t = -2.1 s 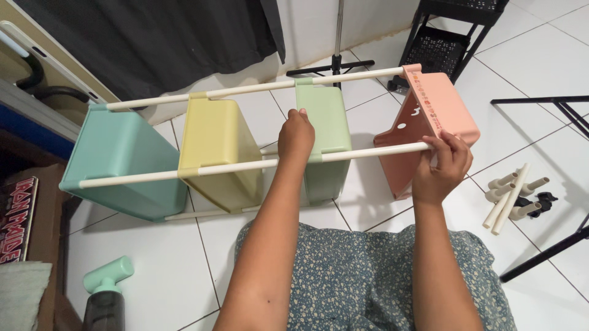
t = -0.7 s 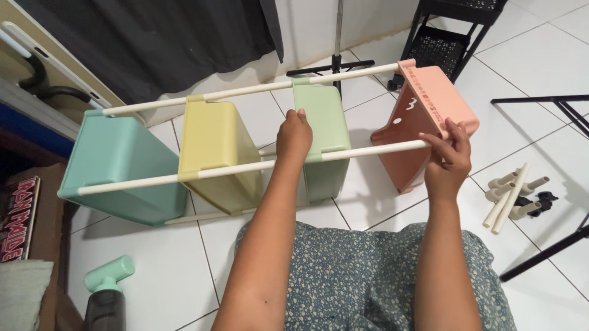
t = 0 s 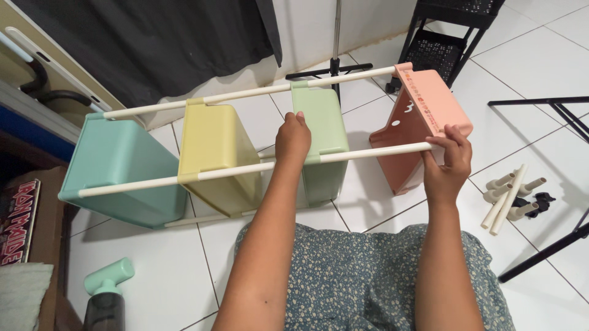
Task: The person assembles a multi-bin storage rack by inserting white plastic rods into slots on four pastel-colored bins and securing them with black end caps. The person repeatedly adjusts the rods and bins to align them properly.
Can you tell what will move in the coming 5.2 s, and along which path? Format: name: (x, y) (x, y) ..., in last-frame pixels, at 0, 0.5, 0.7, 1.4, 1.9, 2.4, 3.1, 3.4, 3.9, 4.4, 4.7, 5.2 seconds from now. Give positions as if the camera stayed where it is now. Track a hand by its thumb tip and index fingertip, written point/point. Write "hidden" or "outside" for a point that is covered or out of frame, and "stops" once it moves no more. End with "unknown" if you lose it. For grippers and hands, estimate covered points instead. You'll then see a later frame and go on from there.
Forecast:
right hand: (420, 147)/(429, 141) (423, 144)/(433, 134) (423, 145)/(432, 134) (336, 167)/(346, 153) (338, 165)/(349, 153) (349, 162)/(369, 155) (349, 160)/(369, 162) (340, 170)/(359, 156) (327, 166)/(353, 158) (326, 167)/(356, 162) (327, 167)/(353, 160) (339, 166)/(363, 158)

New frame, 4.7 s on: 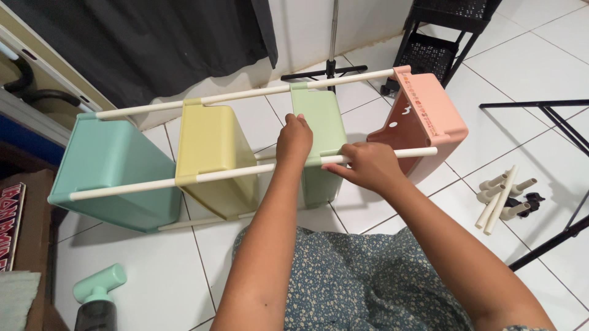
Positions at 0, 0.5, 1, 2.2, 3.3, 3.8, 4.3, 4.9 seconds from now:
right hand: (326, 169)/(351, 162) (337, 167)/(361, 159) (336, 166)/(361, 164) (336, 166)/(357, 155) (328, 166)/(361, 170) (329, 166)/(362, 170) (330, 167)/(360, 167) (334, 167)/(359, 152)

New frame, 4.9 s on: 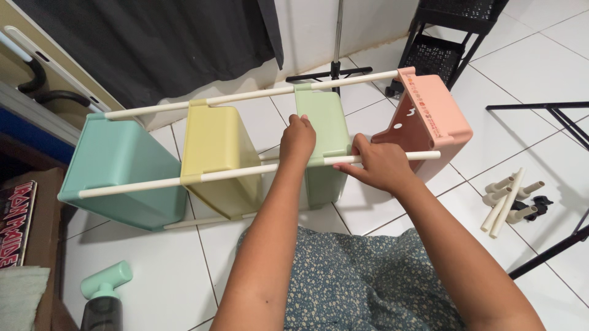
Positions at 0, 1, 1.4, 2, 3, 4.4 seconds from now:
right hand: (336, 168)/(361, 154) (336, 168)/(357, 156) (341, 168)/(362, 155) (339, 168)/(354, 155) (336, 165)/(355, 159) (335, 160)/(348, 163)

